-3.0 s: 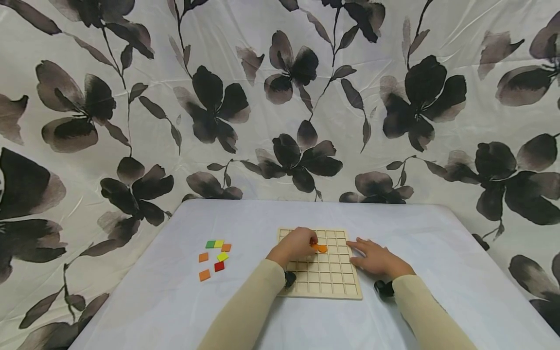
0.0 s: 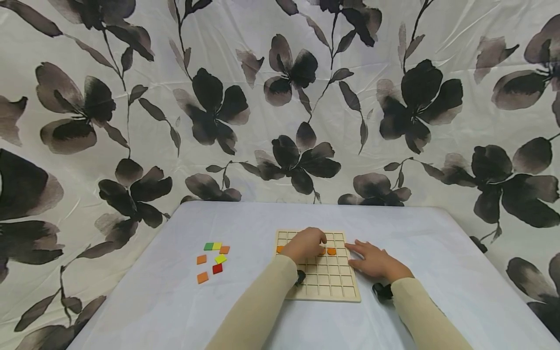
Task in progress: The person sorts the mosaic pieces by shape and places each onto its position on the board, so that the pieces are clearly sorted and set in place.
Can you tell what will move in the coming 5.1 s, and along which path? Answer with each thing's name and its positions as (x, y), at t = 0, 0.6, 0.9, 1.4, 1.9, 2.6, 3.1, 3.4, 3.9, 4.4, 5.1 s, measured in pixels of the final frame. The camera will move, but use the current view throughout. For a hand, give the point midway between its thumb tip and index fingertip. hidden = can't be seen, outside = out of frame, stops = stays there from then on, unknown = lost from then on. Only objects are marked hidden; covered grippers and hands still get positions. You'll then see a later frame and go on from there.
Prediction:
red square mosaic tile: (217, 268) (217, 268) (217, 268) (217, 268) hidden hidden hidden (218, 268) (219, 267) (222, 264) (242, 259)
left hand: (316, 246) (302, 243) (293, 243) (276, 246) (255, 252) (228, 260) (216, 266) (212, 268) (212, 268) (215, 266) (237, 262)

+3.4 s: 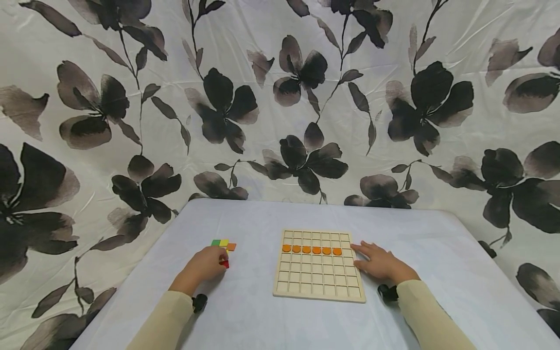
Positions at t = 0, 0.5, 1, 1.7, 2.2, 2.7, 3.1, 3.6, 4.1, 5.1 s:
red square mosaic tile: (225, 264) (225, 264) (229, 261) (249, 257) (263, 255) (273, 253) (279, 254) (285, 254) stops
left hand: (219, 264) (219, 265) (222, 263) (243, 259) (258, 257) (267, 255) (273, 254) (278, 254) stops

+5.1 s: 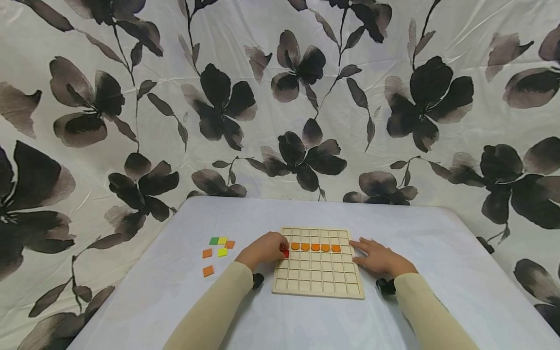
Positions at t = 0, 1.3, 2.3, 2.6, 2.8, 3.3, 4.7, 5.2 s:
yellow square mosaic tile: (222, 252) (222, 252) (222, 252) (225, 252) (225, 252) (226, 251) (257, 251) (267, 252)
left hand: (279, 252) (242, 251) (218, 252) (217, 251) (218, 251) (217, 253) (250, 252) (260, 252)

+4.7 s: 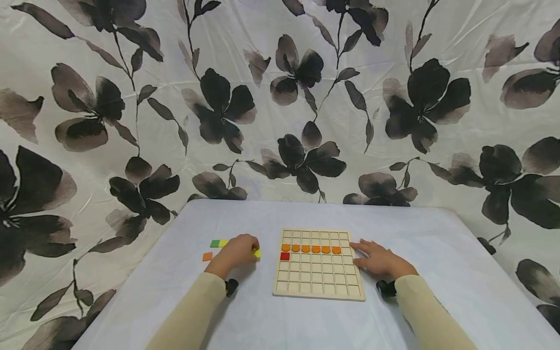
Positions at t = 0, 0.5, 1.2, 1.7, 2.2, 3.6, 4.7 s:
yellow square mosaic tile: (257, 253) (267, 254) (279, 254) (287, 254) (294, 255) stops
left hand: (250, 254) (260, 254) (271, 254) (280, 253) (285, 254) (287, 254) (264, 250)

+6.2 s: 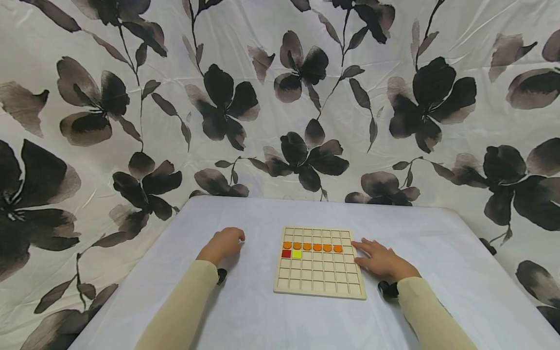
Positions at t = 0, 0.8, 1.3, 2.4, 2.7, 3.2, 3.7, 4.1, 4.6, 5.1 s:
orange square mosaic tile: hidden (233, 244) (235, 244) (246, 245) (252, 245) (263, 247) (272, 249) (281, 251) (290, 251) (298, 252)
left hand: (235, 242) (227, 243) (228, 244) (241, 244) (247, 246) (258, 248) (267, 250) (274, 250) (283, 250) (292, 250)

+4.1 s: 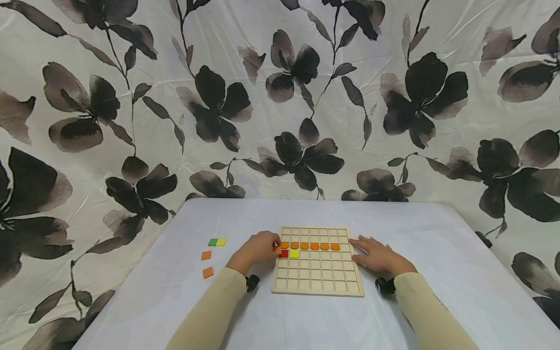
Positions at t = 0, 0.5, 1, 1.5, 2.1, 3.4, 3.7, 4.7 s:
orange square mosaic tile: (277, 251) (287, 251) (295, 252) (301, 254) stops
left hand: (271, 250) (280, 250) (289, 250) (295, 251) (296, 252) (272, 244) (261, 244) (229, 240)

